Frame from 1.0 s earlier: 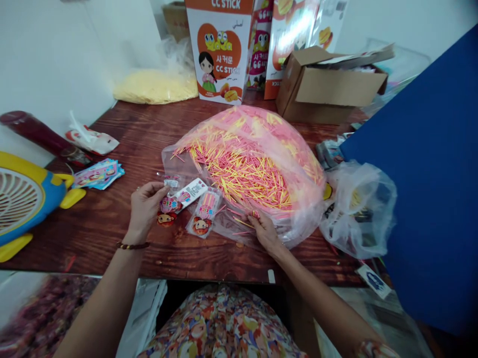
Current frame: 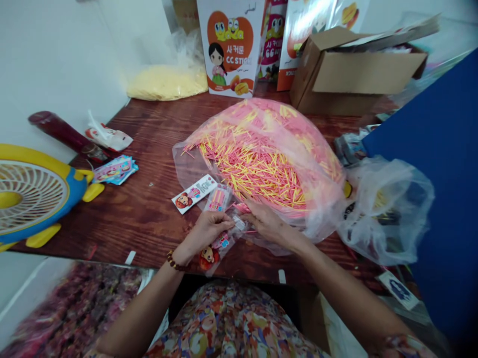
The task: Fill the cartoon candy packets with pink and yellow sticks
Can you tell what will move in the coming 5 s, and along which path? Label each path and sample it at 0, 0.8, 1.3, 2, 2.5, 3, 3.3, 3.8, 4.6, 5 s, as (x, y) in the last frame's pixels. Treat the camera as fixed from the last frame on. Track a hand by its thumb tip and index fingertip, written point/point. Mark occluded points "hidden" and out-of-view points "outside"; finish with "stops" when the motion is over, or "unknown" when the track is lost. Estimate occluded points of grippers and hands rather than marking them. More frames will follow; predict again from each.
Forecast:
cartoon candy packet: (222, 245) (217, 244) (232, 240) (232, 229) (225, 220) (201, 214) (210, 206) (204, 211) (201, 218) (205, 212)
bunch of mostly pink candy sticks: (245, 208) (260, 213) (271, 202) (247, 202) (235, 204) (225, 201) (220, 199) (212, 203) (210, 211) (211, 206)
left hand: (236, 223)/(230, 230) (223, 227)/(222, 232) (238, 222)/(237, 229) (239, 214)/(241, 215) (238, 206)/(238, 208) (222, 194)/(228, 195) (219, 189)/(224, 194) (222, 208)/(220, 208) (216, 217)/(218, 216) (209, 218)/(210, 215)
right hand: (241, 212)/(238, 214) (256, 216)/(255, 216) (264, 199)/(262, 196) (247, 198)/(239, 195) (243, 188)/(234, 192) (272, 154)/(263, 159) (236, 194)/(238, 190) (225, 204)/(226, 207) (221, 199)/(223, 208) (222, 196)/(227, 204)

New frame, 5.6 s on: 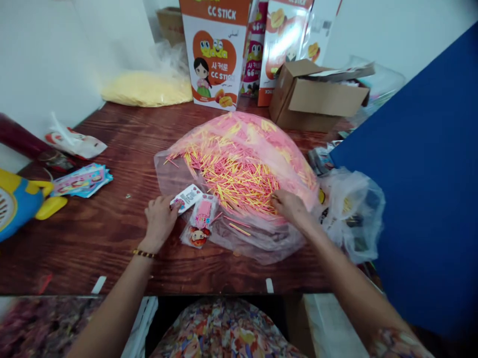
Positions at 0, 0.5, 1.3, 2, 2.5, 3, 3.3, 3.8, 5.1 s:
cartoon candy packet: hidden hidden (174, 201) (169, 203) (164, 206) (161, 206) (209, 235) (212, 239) (224, 222)
bunch of pink and yellow candy sticks: hidden hidden hidden (276, 187) (250, 217) (250, 213) (243, 200) (237, 200) (228, 212)
left hand: (178, 204)/(175, 199) (183, 201)/(176, 194) (175, 195)/(172, 196) (167, 191)/(168, 192) (162, 194)/(163, 193) (165, 194)/(164, 191) (221, 219)/(216, 222) (221, 225)/(219, 232) (221, 213)/(225, 211)
right hand: (271, 200)/(269, 203) (284, 201)/(280, 201) (282, 194)/(276, 196) (271, 183)/(275, 191) (246, 220)/(243, 215) (247, 215)/(244, 215) (240, 204)/(239, 207) (236, 204)/(236, 206) (235, 210)/(237, 210)

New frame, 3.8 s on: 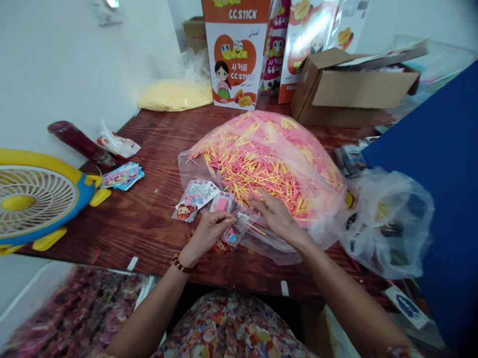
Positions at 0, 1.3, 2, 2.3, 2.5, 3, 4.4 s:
cartoon candy packet: (229, 234) (229, 220) (234, 224) (219, 225) (213, 217) (224, 216) (224, 216)
cartoon candy packet: hidden hidden hidden hidden hidden (193, 201) (183, 199)
bunch of pink and yellow candy sticks: (254, 197) (241, 209) (241, 215) (226, 218) (218, 209) (222, 208) (222, 208)
left hand: (237, 220)/(235, 227) (237, 209)/(242, 208) (238, 215)/(243, 214) (219, 218)/(223, 216) (209, 210)/(211, 205) unknown
right hand: (253, 201)/(252, 203) (252, 207)/(253, 206) (252, 205)/(255, 208) (236, 208)/(240, 211) (227, 199)/(229, 203) (297, 201)/(294, 204) (305, 212)/(305, 214)

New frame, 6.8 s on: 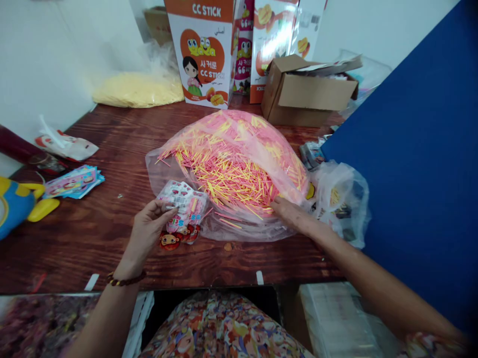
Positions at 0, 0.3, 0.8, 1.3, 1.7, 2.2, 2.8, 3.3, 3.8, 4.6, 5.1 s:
cartoon candy packet: (173, 224) (174, 225) (174, 229) (179, 237) (170, 229) (157, 211) (200, 238) (207, 247) (213, 240) (215, 222) (201, 210)
bunch of pink and yellow candy sticks: (273, 197) (275, 193) (237, 220) (239, 216) (237, 217) (237, 217) (247, 207) (227, 210) (241, 198) (222, 210) (208, 205)
left hand: (180, 211)/(170, 209) (180, 212)/(172, 210) (179, 216)/(173, 213) (186, 219)/(181, 217) (174, 215)/(172, 215) (155, 196)/(159, 192) (209, 220)/(204, 224) (218, 226)/(216, 233) (219, 222)/(218, 231) (220, 213)/(222, 213) (200, 202)/(209, 201)
right hand: (275, 213)/(273, 216) (271, 197)/(273, 201) (233, 223)/(231, 223) (234, 219)/(231, 220) (234, 220)/(231, 220) (234, 221)/(230, 220) (240, 210)/(237, 208) (226, 215)/(221, 211) (239, 194)/(234, 195) (228, 188)/(217, 191) (215, 208)/(215, 211)

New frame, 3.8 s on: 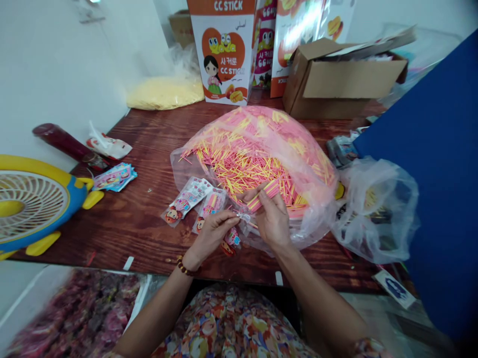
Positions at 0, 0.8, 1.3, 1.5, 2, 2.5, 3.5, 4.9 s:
cartoon candy packet: (233, 236) (235, 218) (220, 206) (213, 213) (211, 212) (213, 205) stops
cartoon candy packet: (179, 206) (179, 206) (179, 206) (179, 206) (179, 206) (179, 206) hidden (247, 229)
bunch of pink and yellow candy sticks: (262, 196) (237, 208) (221, 202) (212, 207) (213, 205) stops
left hand: (239, 219)/(238, 228) (240, 210)/(241, 210) (221, 198)/(230, 198) (212, 197)/(219, 199) (208, 200)/(206, 193) unknown
right hand: (260, 191)/(255, 193) (249, 185)/(238, 188) (235, 205)/(235, 208) (228, 198)/(229, 204) (220, 197)/(224, 201) (305, 207)/(303, 207) (297, 201)/(298, 206) (260, 206)/(261, 208)

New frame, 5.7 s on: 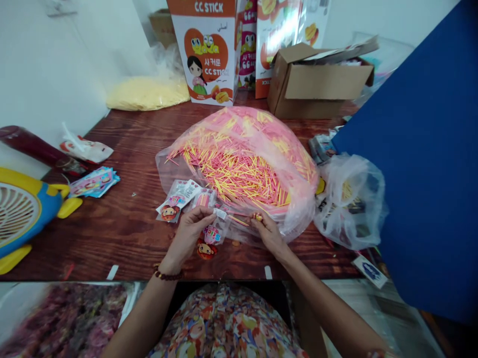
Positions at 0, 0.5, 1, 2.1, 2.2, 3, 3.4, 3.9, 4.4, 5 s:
cartoon candy packet: (211, 234) (196, 236) (190, 240) (204, 248) (204, 244) (212, 235) (213, 217) (200, 224) (200, 213) (200, 213)
bunch of pink and yellow candy sticks: (256, 217) (237, 211) hidden (227, 201) (242, 194) (221, 213) (219, 211) (204, 217) (203, 205) (202, 204)
left hand: (216, 216)/(213, 215) (199, 217)/(196, 216) (195, 221)/(192, 220) (211, 224)/(214, 230) (211, 222)/(214, 227) (213, 215)/(216, 215) (207, 210)/(212, 210) (194, 212)/(198, 212) (189, 203)/(186, 193) (177, 195)/(170, 192)
right hand: (251, 219)/(248, 219) (243, 218)/(235, 217) unknown

